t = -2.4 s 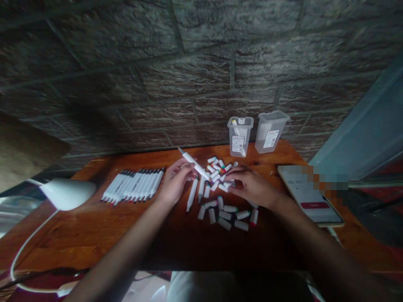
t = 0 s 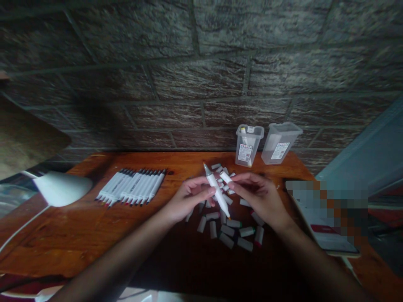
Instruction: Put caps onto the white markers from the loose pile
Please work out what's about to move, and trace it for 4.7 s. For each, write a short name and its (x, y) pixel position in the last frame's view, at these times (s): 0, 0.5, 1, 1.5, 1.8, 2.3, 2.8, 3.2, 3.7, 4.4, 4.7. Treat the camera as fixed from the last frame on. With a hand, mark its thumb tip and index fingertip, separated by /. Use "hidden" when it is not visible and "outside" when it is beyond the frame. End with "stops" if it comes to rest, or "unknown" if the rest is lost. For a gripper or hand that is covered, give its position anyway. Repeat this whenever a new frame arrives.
white dual-tip marker with yellow nibs: (217, 191) (214, 186) (244, 172) (272, 178) (267, 184) (258, 187) (266, 183) (263, 184) (257, 185) (256, 185) (254, 187)
white marker cap with yellow end: (225, 178) (221, 191) (211, 184) (217, 188) stops
left hand: (216, 192)/(221, 186) (215, 186)/(217, 183) (216, 185)/(206, 189) (221, 195)/(223, 187) stops
right hand: (230, 187)/(230, 182) (221, 194)/(221, 196) (240, 183)/(240, 170) (245, 172)/(246, 178) (239, 178)/(239, 178) (234, 185)/(235, 180) (241, 178)/(242, 181) (239, 181)/(240, 182) (234, 184)/(234, 185) (232, 185)/(231, 185) (230, 188)/(229, 188)

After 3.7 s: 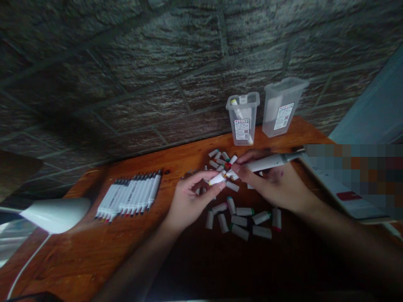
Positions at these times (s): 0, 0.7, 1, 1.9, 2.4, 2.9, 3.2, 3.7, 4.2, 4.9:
white dual-tip marker with yellow nibs: (263, 164) (261, 163) (259, 166) (259, 167) (267, 158) (267, 158) (252, 167) (265, 159) (252, 166) (248, 197)
white marker cap with yellow end: (217, 180) (216, 180) (217, 180) (220, 181) (220, 181) (221, 181) (224, 185) (225, 186) (226, 188) (224, 198)
left hand: (223, 187)/(221, 176) (222, 188)/(220, 176) (222, 187)/(222, 176) (225, 189)/(227, 180) (223, 187)/(226, 180) (223, 189)/(227, 181) (226, 192)/(228, 183) (229, 194)/(230, 186) (230, 196)/(231, 190) (226, 202)/(232, 196)
right hand: (233, 169)/(234, 169) (232, 171)/(231, 170) (230, 175)/(229, 174) (229, 173)/(230, 176) (237, 161)/(238, 160) (235, 164)/(237, 164) (231, 173)/(232, 174) (236, 162)/(237, 162) (234, 170)/(232, 172) (236, 197)/(230, 198)

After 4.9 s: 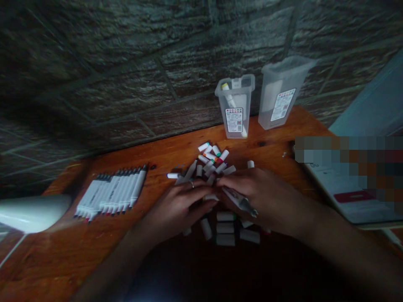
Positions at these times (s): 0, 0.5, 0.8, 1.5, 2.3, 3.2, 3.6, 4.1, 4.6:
white dual-tip marker with yellow nibs: (237, 199) (261, 157) (254, 156) (254, 162) (263, 151) (251, 162) (256, 154) (243, 160) (246, 157)
white marker cap with yellow end: (212, 197) (199, 174) (199, 175) (194, 177) (198, 176) (192, 168) (194, 170) (196, 172) (198, 174)
left hand: (214, 203)/(221, 195) (205, 181)/(205, 173) (206, 184)/(205, 173) (202, 177)/(200, 170) (204, 183)/(204, 174) (191, 172)/(195, 162) (196, 177)/(196, 165) (198, 180)/(199, 168) (201, 182)/(202, 171)
right hand: (223, 199)/(217, 200) (225, 153)/(227, 159) (225, 153)/(230, 170) (234, 144)/(239, 159) (238, 143)/(241, 154) (235, 142)/(230, 168) (240, 144)/(238, 149) (228, 152)/(227, 161) (234, 147)/(229, 160)

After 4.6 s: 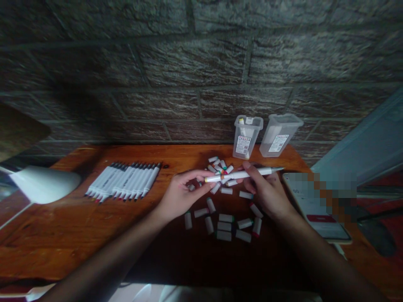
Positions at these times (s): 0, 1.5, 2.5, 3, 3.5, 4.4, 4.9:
white dual-tip marker with yellow nibs: (251, 173) (249, 182) (247, 185) (247, 186) (247, 186) (247, 185) (248, 182)
white marker cap with yellow end: (213, 179) (216, 188) (219, 199) (220, 199) (220, 199) (220, 200) (217, 194)
left hand: (214, 185)/(215, 177) (217, 195)/(221, 187) (221, 206)/(227, 196) (221, 206)/(227, 196) (222, 205)/(227, 196) (222, 206)/(227, 197) (220, 200)/(224, 191)
right hand: (245, 164)/(237, 173) (235, 175)/(230, 185) (226, 181)/(226, 186) (227, 181)/(227, 189) (226, 181)/(227, 188) (227, 181)/(226, 187) (230, 176)/(230, 189)

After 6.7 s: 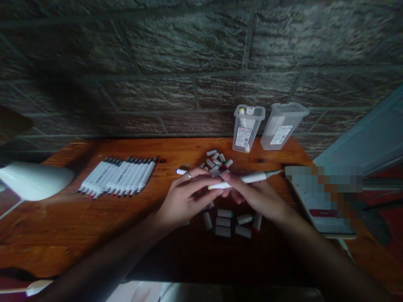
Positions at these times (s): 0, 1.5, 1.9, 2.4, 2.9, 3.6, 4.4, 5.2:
white dual-tip marker with yellow nibs: (245, 180) (241, 191) (239, 190) (238, 189) (242, 181) (241, 179) (239, 184) (246, 182)
left hand: (217, 192)/(223, 183) (218, 198)/(221, 198) (218, 202)/(220, 202) (219, 206)/(222, 205) (218, 203)/(220, 203) (219, 204)/(216, 205) (219, 208)/(215, 209) (218, 205)/(215, 204)
right hand: (224, 174)/(225, 195) (221, 191)/(215, 195) (220, 191)/(217, 197) (219, 191)/(217, 195) (220, 183)/(222, 188) (222, 179)/(223, 185) (221, 184)/(225, 192) (224, 178)/(227, 186)

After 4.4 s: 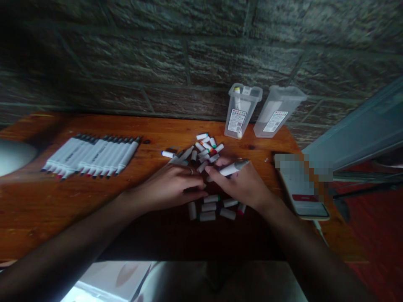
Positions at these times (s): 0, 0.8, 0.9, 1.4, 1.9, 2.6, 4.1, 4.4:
white dual-tip marker with yellow nibs: (227, 170) (234, 168) (234, 164) (233, 168) (234, 167) (232, 168) (227, 171) (227, 172)
left hand: (205, 194)/(200, 194) (204, 191)/(201, 190) (204, 188)/(201, 187) (205, 183)/(202, 186) (203, 182)/(201, 185) (204, 185)/(206, 185) (201, 190)/(208, 182) (201, 189)/(207, 182)
right hand: (208, 170)/(212, 178) (212, 163)/(215, 172) (214, 160)/(215, 169) (215, 159)/(217, 168) (214, 161)/(215, 168) (212, 162)/(215, 172) (208, 169)/(210, 176) (208, 169)/(211, 177)

